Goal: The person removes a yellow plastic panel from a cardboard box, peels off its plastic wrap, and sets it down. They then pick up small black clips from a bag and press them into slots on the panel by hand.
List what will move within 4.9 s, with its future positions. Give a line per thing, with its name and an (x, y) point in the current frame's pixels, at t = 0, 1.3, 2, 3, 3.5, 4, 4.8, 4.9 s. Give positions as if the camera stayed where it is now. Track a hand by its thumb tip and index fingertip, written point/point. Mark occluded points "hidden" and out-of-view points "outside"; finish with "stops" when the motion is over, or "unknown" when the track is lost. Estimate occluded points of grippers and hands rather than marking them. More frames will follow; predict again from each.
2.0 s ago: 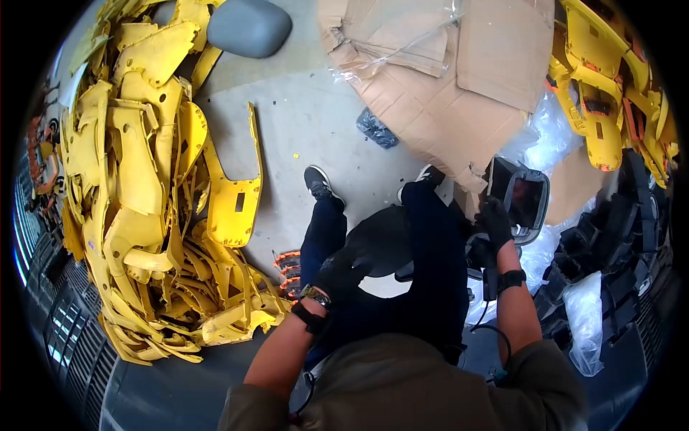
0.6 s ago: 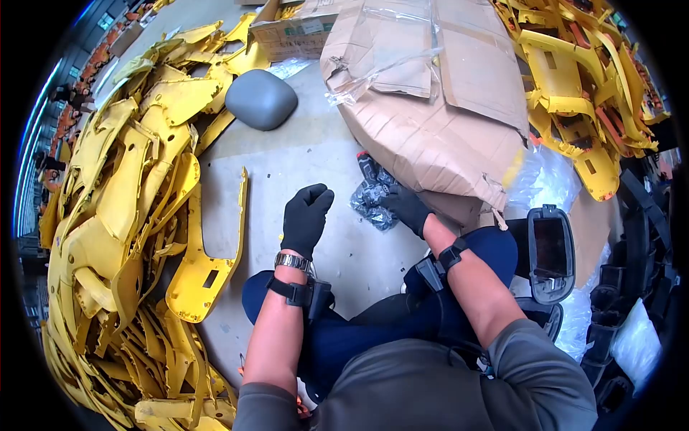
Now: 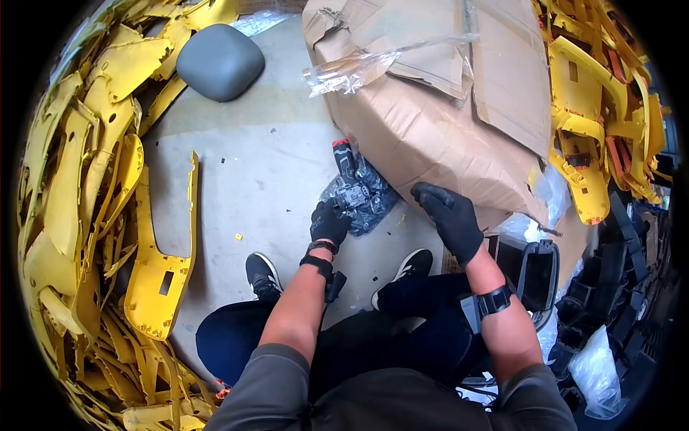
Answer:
large cardboard box: (436, 92) (447, 112) (633, 188) (439, 76) (410, 78) (427, 52) (454, 68) (454, 68)
bag of black clips: (364, 198) (324, 238) (305, 256) stops
black and red cordless drill: (347, 172) (308, 218) (293, 234) stops
left hand: (345, 218)/(334, 203) (307, 266)/(306, 255) (386, 245)/(393, 200) (469, 197)/(486, 149) (467, 196)/(483, 148) (463, 222)/(486, 172) (255, 295)/(242, 261) (253, 293)/(241, 260)
right hand: (426, 198)/(419, 190) (426, 191)/(422, 183) (601, 247)/(595, 218) (514, 157)/(512, 151) (510, 167)/(511, 159) (560, 203)/(564, 183) (502, 351)/(503, 344) (495, 352)/(501, 340)

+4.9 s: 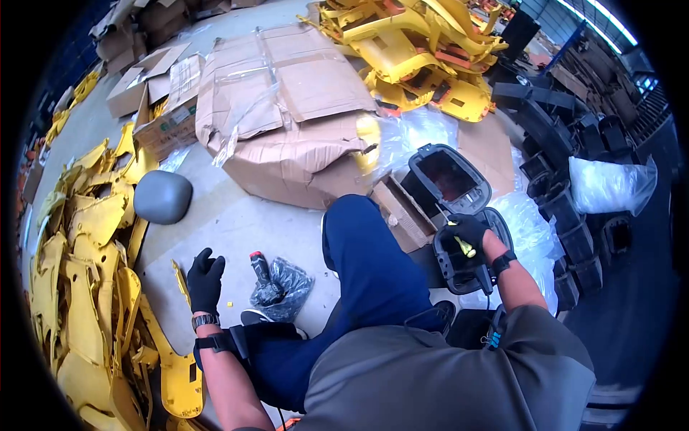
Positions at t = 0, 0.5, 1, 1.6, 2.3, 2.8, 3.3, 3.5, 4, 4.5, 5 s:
yellow-handled screwdriver: (458, 235) (485, 225) (487, 202) (490, 233) (471, 247) (418, 230) hidden hidden hidden hidden (391, 238)
left hand: (221, 261)/(211, 251) (219, 256)/(212, 249) (221, 261)/(214, 255) (224, 257)/(220, 255) (226, 260)/(221, 258) (238, 254)/(228, 247) (223, 266)/(212, 261) (231, 252)/(220, 244) (237, 253)/(226, 245) (240, 252)/(231, 245) (239, 259)/(230, 253)
right hand: (446, 230)/(447, 222) (476, 226)/(476, 220) (483, 207)/(486, 194) (485, 239)/(488, 230) (465, 259)/(463, 255) (418, 247)/(415, 239) (379, 229)/(376, 223) (368, 177)/(364, 176) (316, 130)/(316, 125) (370, 136)/(366, 142) (365, 148)/(363, 143)

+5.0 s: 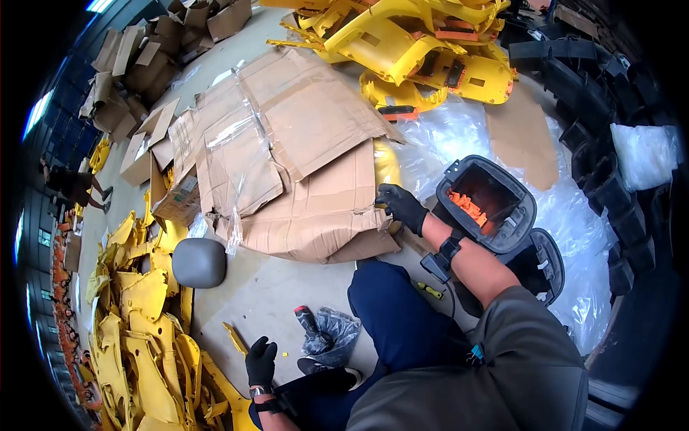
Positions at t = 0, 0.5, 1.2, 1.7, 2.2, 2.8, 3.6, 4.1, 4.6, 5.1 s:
large cardboard box: (296, 151) (286, 155) (264, 164) (269, 179) (269, 176) (258, 182) (283, 151) (259, 169) (272, 172) (266, 158)
U-shaped yellow plastic panel: hidden hidden (303, 223) (303, 223) (303, 223) (294, 225) (282, 198) (251, 178) (265, 237) (265, 237)
clear plastic wrap: hidden hidden (292, 246) (292, 246) (292, 246) (281, 232) (286, 219) (246, 225) (269, 264) (269, 264)
left hand: (275, 345)/(266, 337) (279, 350)/(272, 342) (232, 342)/(218, 323) (292, 353)/(297, 348) (317, 358)/(351, 367) (306, 363)/(306, 354) (303, 365)/(321, 369) (310, 368)/(311, 361) (275, 333)/(272, 322) (236, 314)/(234, 302)
right hand: (379, 197)/(377, 187) (359, 176)/(357, 174) (245, 355)/(237, 348) (293, 372)/(271, 362) (288, 253)/(294, 250) (318, 234)/(300, 198) (307, 205)/(283, 174) (291, 164)/(276, 134) (354, 206)/(349, 174) (370, 220)/(363, 191)

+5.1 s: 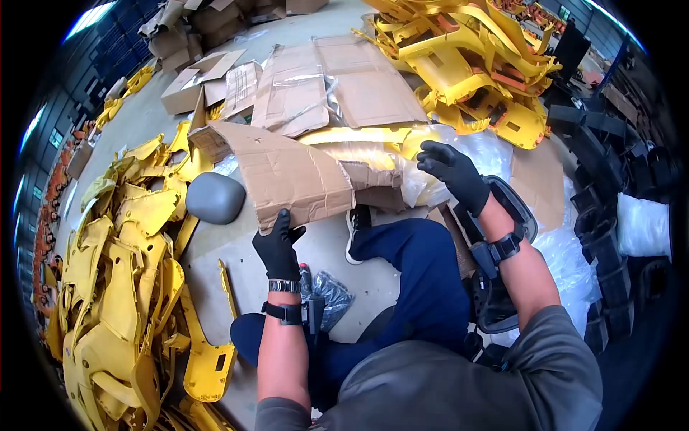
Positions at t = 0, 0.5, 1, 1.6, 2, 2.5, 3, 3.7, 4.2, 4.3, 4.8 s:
large cardboard box: (328, 119) (328, 92) (328, 92) (307, 101) (317, 101) (316, 115) (333, 132) (325, 99) (287, 96) (279, 98) (306, 98)
left hand: (283, 210)/(279, 205) (290, 238)/(297, 244) (274, 252)/(275, 255) (280, 260)/(274, 247) (289, 269)/(285, 254) (277, 275)/(271, 258) (274, 280)/(270, 263) (275, 269)/(273, 260) (266, 261)/(264, 260) (269, 258)/(267, 257) (272, 258)/(267, 254)
right hand: (427, 164)/(424, 148) (463, 238)/(459, 230) (390, 138)/(396, 118) (366, 134)/(369, 127) (317, 197)/(323, 196) (312, 229)/(322, 229) (325, 232)/(338, 233) (371, 159)/(361, 163) (311, 169)/(309, 158) (294, 199)/(284, 199) (319, 195)/(320, 178)

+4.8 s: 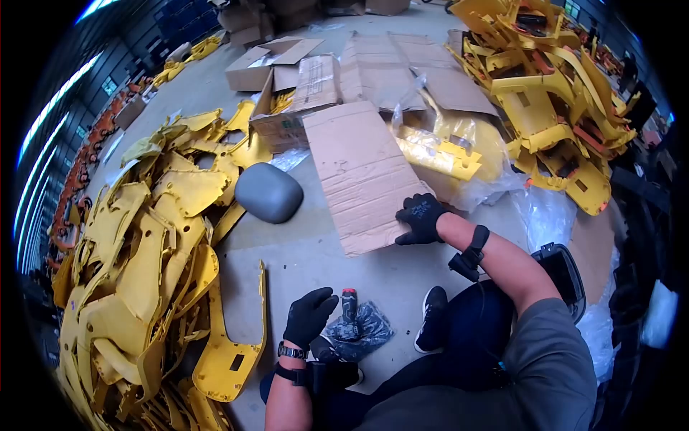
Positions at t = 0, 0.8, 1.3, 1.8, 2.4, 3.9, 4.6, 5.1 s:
large cardboard box: (404, 119) (417, 109) stops
U-shaped yellow plastic panel: (439, 156) (426, 160) (489, 152) (511, 26) (237, 282) (325, 271) (300, 290) (278, 285)
clear plastic wrap: (431, 159) (425, 164) (485, 158) (481, 23) (245, 272) (304, 261) (299, 277) (278, 275)
left hand: (335, 301)/(329, 292) (345, 297)/(339, 292) (343, 296)/(336, 293) (314, 300)/(315, 289) (201, 327)/(215, 302) (274, 287)/(237, 268) (228, 288)/(220, 278) (233, 297)/(229, 292)
right hand: (402, 240)/(405, 219) (452, 194)/(443, 161) (566, 101)/(545, 66) unknown

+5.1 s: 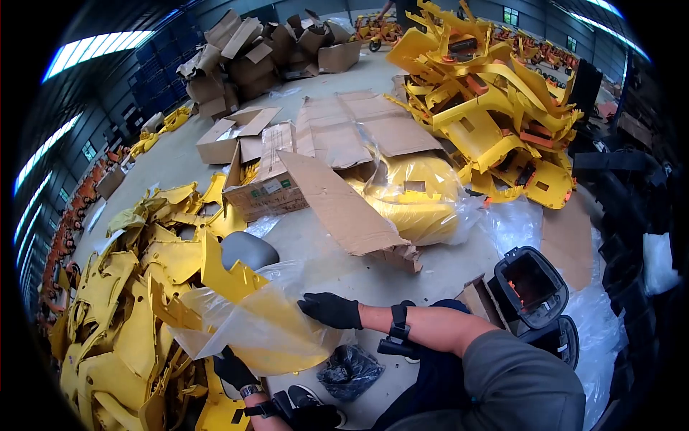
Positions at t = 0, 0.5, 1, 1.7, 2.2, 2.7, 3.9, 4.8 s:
U-shaped yellow plastic panel: (258, 329) (285, 322) (283, 325) (316, 348) (316, 353) (282, 376) (272, 378) (280, 400)
clear plastic wrap: (258, 323) (282, 319) (285, 319) (312, 343) (313, 348) (265, 352) (249, 349) (297, 321)
left hand: (221, 342)/(217, 340) (262, 344)/(258, 354) (242, 354)/(233, 356) (299, 372)/(295, 387) (328, 394)/(323, 399) (187, 376)/(181, 365) (150, 392)/(131, 374) (120, 411)/(108, 391)
right hand: (302, 309)/(302, 307) (316, 287)/(313, 282) (301, 298)/(308, 266) (337, 338)/(345, 300) (342, 336)/(344, 307) (312, 306)/(302, 269) (322, 291)/(313, 265) (349, 295)/(350, 289)

